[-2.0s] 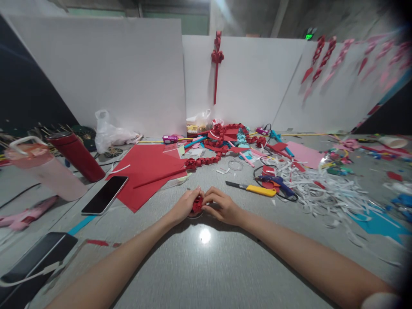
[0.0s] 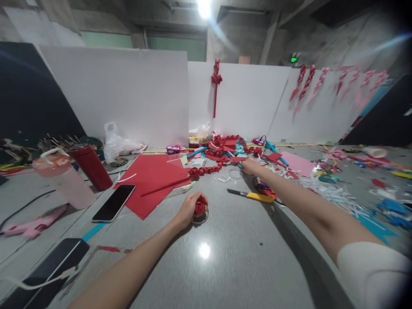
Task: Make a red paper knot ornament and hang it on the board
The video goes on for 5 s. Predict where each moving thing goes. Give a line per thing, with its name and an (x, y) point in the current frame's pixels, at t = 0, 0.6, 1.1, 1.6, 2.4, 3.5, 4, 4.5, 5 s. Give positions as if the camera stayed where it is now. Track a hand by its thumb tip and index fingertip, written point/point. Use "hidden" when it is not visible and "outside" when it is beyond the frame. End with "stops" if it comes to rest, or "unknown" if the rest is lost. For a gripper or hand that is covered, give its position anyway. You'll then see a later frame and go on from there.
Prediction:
small red paper knot: (200, 207) (201, 208) (200, 208) (201, 208) (200, 208) (202, 210) (203, 211) (202, 211) (207, 214)
left hand: (204, 191)/(206, 203) (204, 191)/(207, 204) (204, 192)/(207, 205) (204, 192)/(207, 206) (204, 192)/(208, 205) (207, 196)/(209, 208) (209, 198)/(209, 210) stops
right hand: (240, 171)/(241, 167) (240, 163)/(238, 162) (250, 174)/(249, 173) (251, 171)/(250, 169) (240, 163)/(238, 164) (374, 255)/(383, 245) (355, 244)/(357, 229) (305, 219)/(304, 207) (280, 212)/(282, 205)

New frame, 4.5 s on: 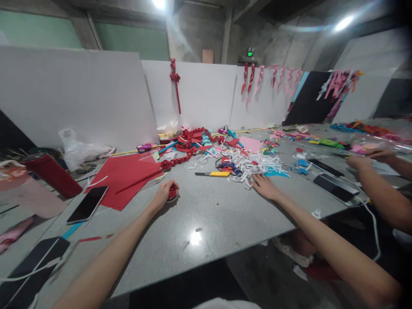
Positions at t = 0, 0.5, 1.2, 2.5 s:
small red paper knot: (173, 192) (178, 194) hidden (151, 188)
left hand: (175, 181)/(178, 190) (178, 183)/(179, 191) (150, 184)/(151, 189) (152, 181)/(157, 181)
right hand: (251, 183)/(252, 175) (236, 182)/(238, 177) (223, 169)/(222, 165) unknown

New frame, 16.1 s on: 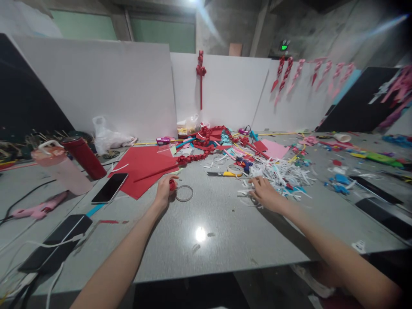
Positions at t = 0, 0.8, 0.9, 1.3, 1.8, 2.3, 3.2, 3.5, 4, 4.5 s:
right hand: (253, 190)/(248, 183) (191, 192)/(191, 183) (192, 192)/(191, 185) (194, 191)/(192, 187) (190, 200)/(191, 183) (190, 200)/(187, 188) (193, 190)/(191, 189) (197, 185)/(195, 185) (196, 186)/(196, 187) (198, 186)/(195, 184)

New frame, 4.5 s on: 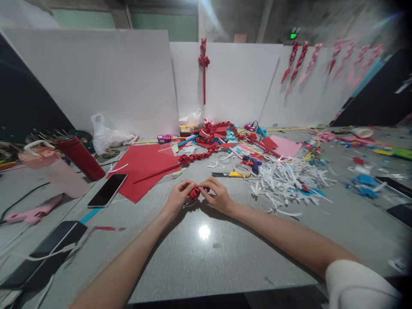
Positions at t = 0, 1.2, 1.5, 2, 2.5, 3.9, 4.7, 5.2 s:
small red paper knot: (194, 192) (196, 183) (195, 183) (193, 184) (193, 184) (134, 164) (141, 161) (170, 172)
red paper rod with knotted top: (180, 162) (180, 162) (180, 162) (180, 162) (180, 162) (174, 164) (191, 195) (197, 195)
left hand: (196, 183)/(196, 187) (198, 195)/(198, 178) (196, 189)/(196, 178) (193, 182)/(193, 180) (198, 190)/(197, 180) (133, 162)/(132, 164) (140, 160)/(138, 158) (174, 172)/(172, 170)
right hand: (201, 190)/(197, 188) (203, 181)/(204, 184) (204, 182)/(202, 183) (199, 186)/(198, 184) (199, 187)/(200, 187) (172, 166)/(169, 166) (192, 205)/(192, 205) (203, 207)/(194, 206)

